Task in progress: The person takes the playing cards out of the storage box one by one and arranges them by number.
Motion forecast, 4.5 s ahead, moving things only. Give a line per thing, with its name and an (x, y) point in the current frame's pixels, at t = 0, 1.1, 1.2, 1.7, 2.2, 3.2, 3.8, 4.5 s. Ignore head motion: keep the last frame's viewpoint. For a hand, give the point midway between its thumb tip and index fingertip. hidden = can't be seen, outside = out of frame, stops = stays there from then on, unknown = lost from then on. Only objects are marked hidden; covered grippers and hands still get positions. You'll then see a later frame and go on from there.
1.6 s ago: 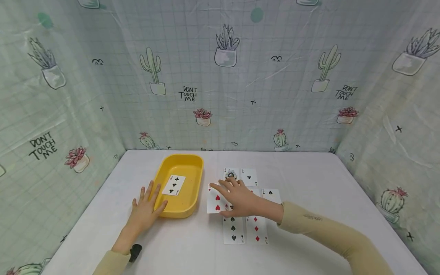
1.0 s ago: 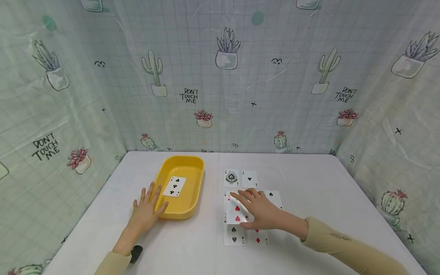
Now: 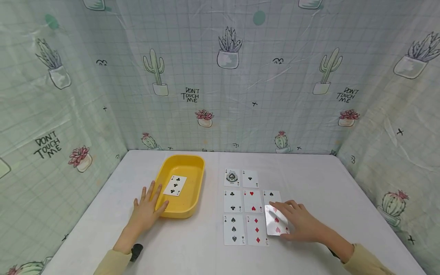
three of hearts playing card: (277, 220) (279, 228) stops
right hand: (273, 220) (275, 230) (275, 230) (273, 224) (261, 207) (231, 187) (213, 180) (195, 176)

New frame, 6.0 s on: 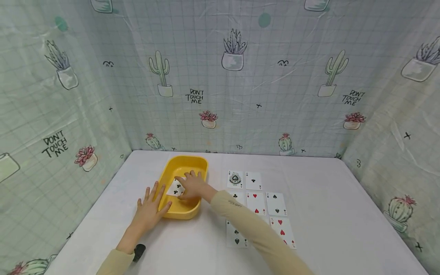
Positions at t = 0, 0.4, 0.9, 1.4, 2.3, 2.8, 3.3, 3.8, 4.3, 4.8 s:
three of clubs playing card: (178, 186) (178, 187) (178, 187) (177, 187) (183, 179) (188, 179) (198, 180) (215, 186) (240, 192) (272, 201)
right hand: (174, 188) (173, 189) (173, 188) (173, 188) (179, 178) (183, 178) (194, 180) (211, 187) (238, 193) (270, 202)

